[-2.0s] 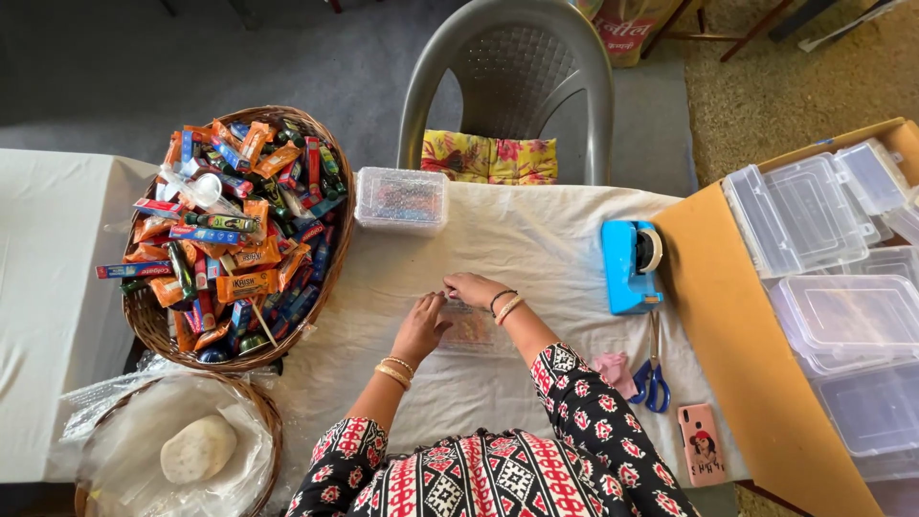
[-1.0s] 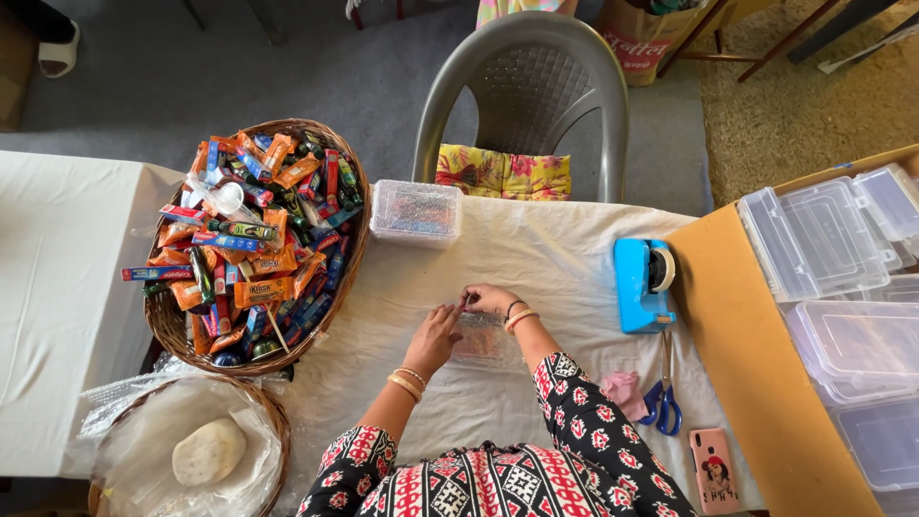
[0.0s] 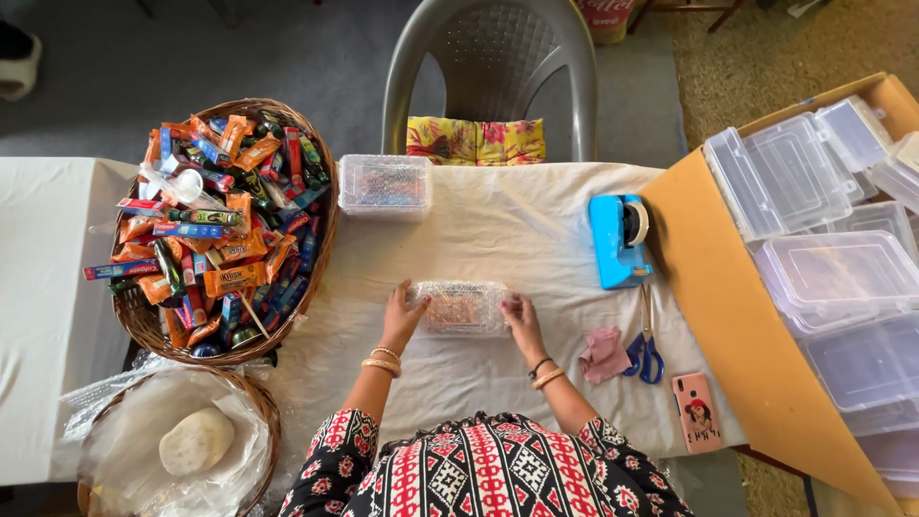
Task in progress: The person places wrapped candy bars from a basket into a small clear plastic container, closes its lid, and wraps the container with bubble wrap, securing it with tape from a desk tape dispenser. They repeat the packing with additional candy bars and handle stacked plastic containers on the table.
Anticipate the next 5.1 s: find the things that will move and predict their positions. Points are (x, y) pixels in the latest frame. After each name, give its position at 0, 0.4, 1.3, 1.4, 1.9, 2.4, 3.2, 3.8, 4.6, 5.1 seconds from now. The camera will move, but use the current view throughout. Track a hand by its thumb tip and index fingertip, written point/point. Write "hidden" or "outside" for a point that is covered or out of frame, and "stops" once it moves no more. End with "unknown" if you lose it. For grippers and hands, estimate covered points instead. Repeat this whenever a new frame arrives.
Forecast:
bubble-wrapped clear plastic container: (459, 309) (461, 311) (444, 325) stops
left hand: (430, 298)/(409, 279) (431, 320)/(417, 300) (442, 339)/(425, 301) (440, 326)/(430, 303) (440, 321)/(427, 298) (442, 325)/(432, 306) (436, 320)/(429, 315) (429, 331)/(413, 314) (426, 337)/(434, 326) (437, 328)/(432, 327)
right hand: (501, 306)/(510, 295) (482, 307)/(493, 271) (457, 314)/(455, 299) (458, 315)/(457, 301) (469, 304)/(467, 297) (470, 300)/(474, 299) (465, 314)/(462, 297) (461, 311)/(457, 301) (460, 309)/(450, 306) (461, 309)/(453, 308)

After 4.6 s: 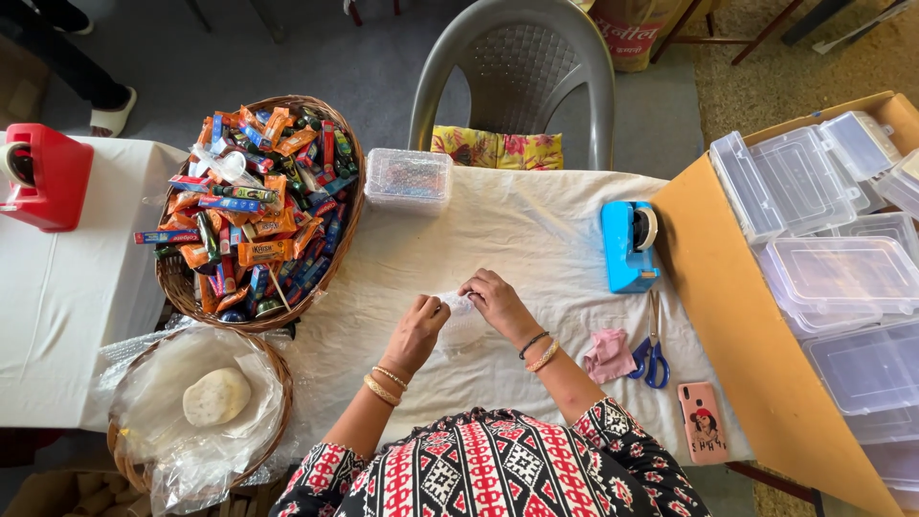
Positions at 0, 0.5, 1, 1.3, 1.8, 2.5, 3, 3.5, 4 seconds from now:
left hand: (437, 322)/(445, 312) (448, 314)/(443, 312) (449, 308)/(446, 305) (447, 311)/(446, 310) (447, 316)/(448, 310) (437, 330)/(448, 306) (439, 341)/(449, 313) (433, 346)/(459, 314) (430, 340)/(464, 312)
right hand: (471, 297)/(462, 293) (472, 297)/(464, 295) (467, 303)/(466, 297) (472, 302)/(468, 300) (462, 309)/(461, 303) (473, 324)/(461, 305) (483, 332)/(464, 310) (505, 312)/(502, 298) (653, 272)/(664, 262)

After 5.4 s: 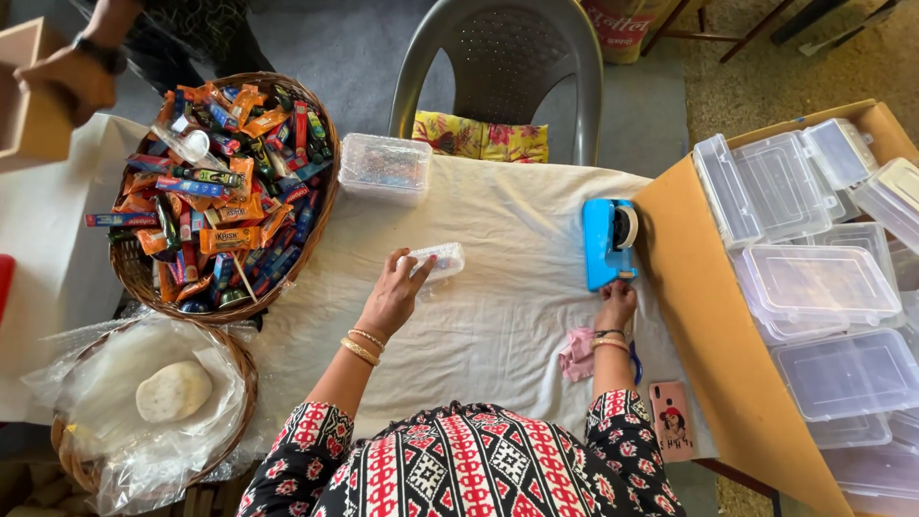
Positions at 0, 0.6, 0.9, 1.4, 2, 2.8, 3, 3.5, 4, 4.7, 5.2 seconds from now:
left hand: (405, 284)/(433, 257) (433, 282)/(434, 262) (433, 270)/(433, 260) (434, 270)/(436, 252) (433, 264)/(436, 251) (430, 264)/(442, 250) (430, 266)/(443, 252) (430, 266)/(442, 252) (432, 265)/(441, 246) (435, 259)/(444, 246) (441, 262)/(451, 245)
right hand: (620, 279)/(619, 281) (471, 249)/(472, 245) (468, 258)/(457, 253) (448, 262)/(447, 245) (456, 262)/(450, 243) (454, 260)/(447, 242) (452, 255)/(452, 246) (451, 262)/(452, 249) (448, 251)/(451, 247) (459, 260)/(448, 242) (458, 261)/(453, 252)

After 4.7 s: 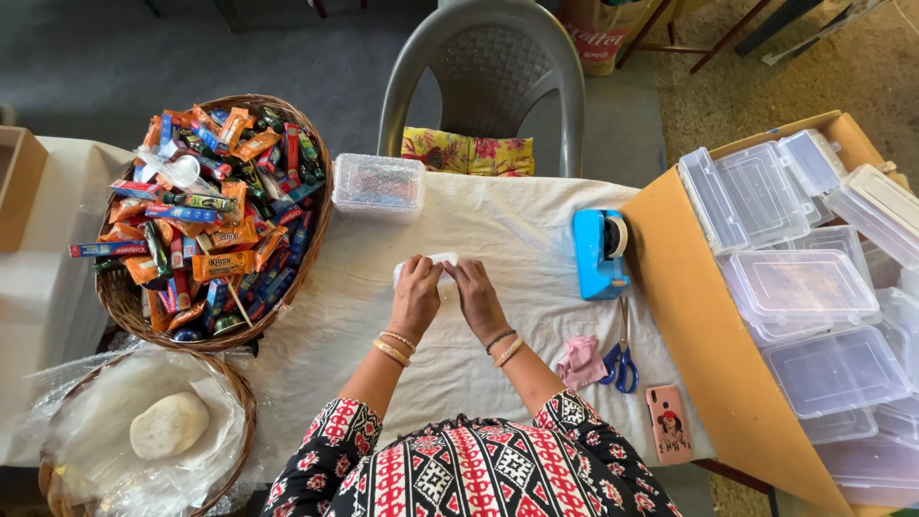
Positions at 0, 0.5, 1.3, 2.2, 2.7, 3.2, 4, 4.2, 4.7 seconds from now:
left hand: (433, 279)/(442, 266) (439, 282)/(449, 265) (438, 285)/(449, 270) (437, 288)/(447, 270) (437, 283)/(446, 267) (437, 281)/(444, 267) (407, 285)/(408, 262) (411, 280)/(411, 271) (406, 292)/(416, 273)
right hand: (458, 280)/(445, 262) (456, 281)/(451, 273) (464, 271)/(461, 271) (448, 267)/(463, 251) (448, 271)/(459, 258) (478, 262)/(467, 259) (423, 276)/(420, 262) (423, 276)/(422, 266) (426, 275)/(427, 270)

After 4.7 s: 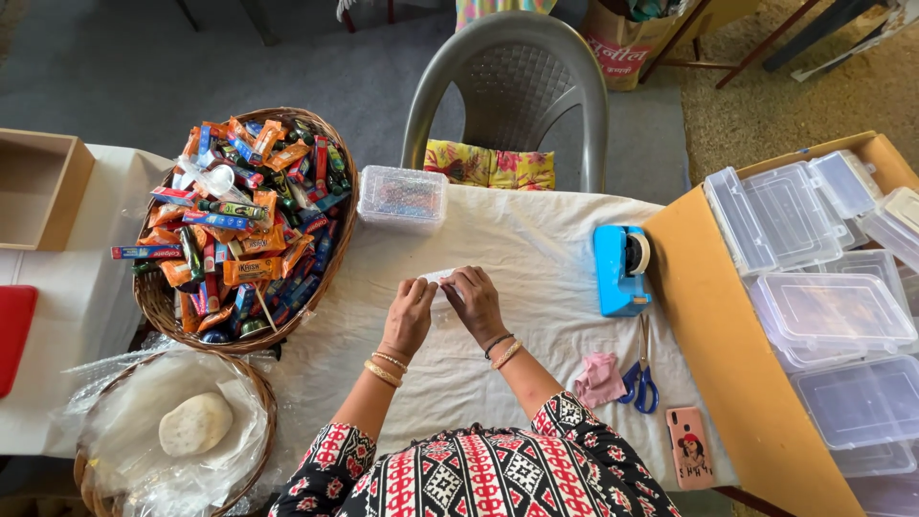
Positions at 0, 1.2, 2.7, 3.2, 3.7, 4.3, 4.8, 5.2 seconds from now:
right hand: (444, 286)/(445, 281) (441, 301)/(434, 285) (452, 308)/(439, 289) (455, 311)/(442, 290) (596, 292)/(608, 281) (637, 279)/(640, 278) (645, 291)/(644, 291) (637, 303)/(642, 304)

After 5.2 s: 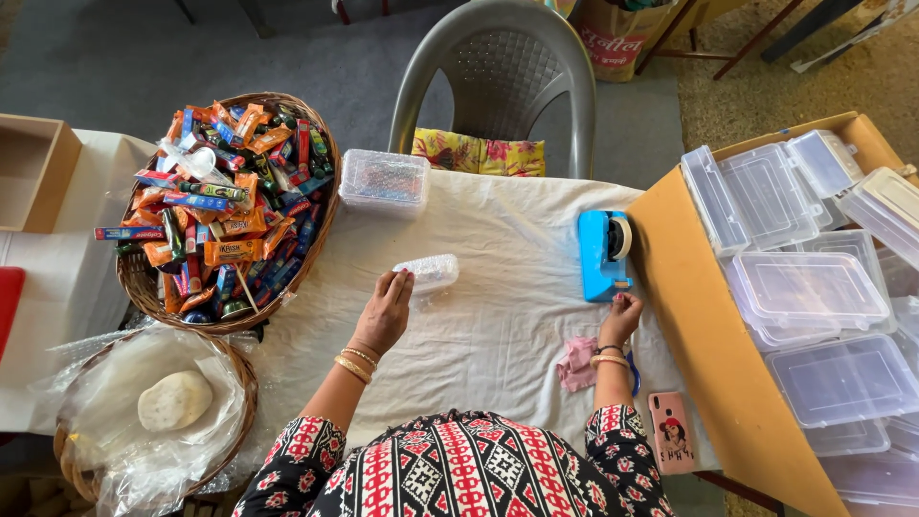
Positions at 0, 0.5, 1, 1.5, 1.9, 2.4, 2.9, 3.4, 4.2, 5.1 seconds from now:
left hand: (402, 300)/(410, 274) (403, 300)/(410, 274) (403, 300)/(408, 274) (401, 297)/(407, 275) (400, 298)/(408, 272) (410, 295)/(408, 270) (428, 268)/(411, 234) (402, 288)/(391, 263) (429, 276)/(420, 248) (442, 267)/(421, 243)
right hand: (620, 292)/(625, 293) (538, 293)/(539, 293) (414, 269)/(421, 271) (414, 269)/(424, 255) (416, 276)/(421, 256) (428, 269)/(437, 252) (463, 318)/(468, 312) (446, 274)/(460, 239) (448, 263)/(445, 251) (453, 260)/(461, 253)

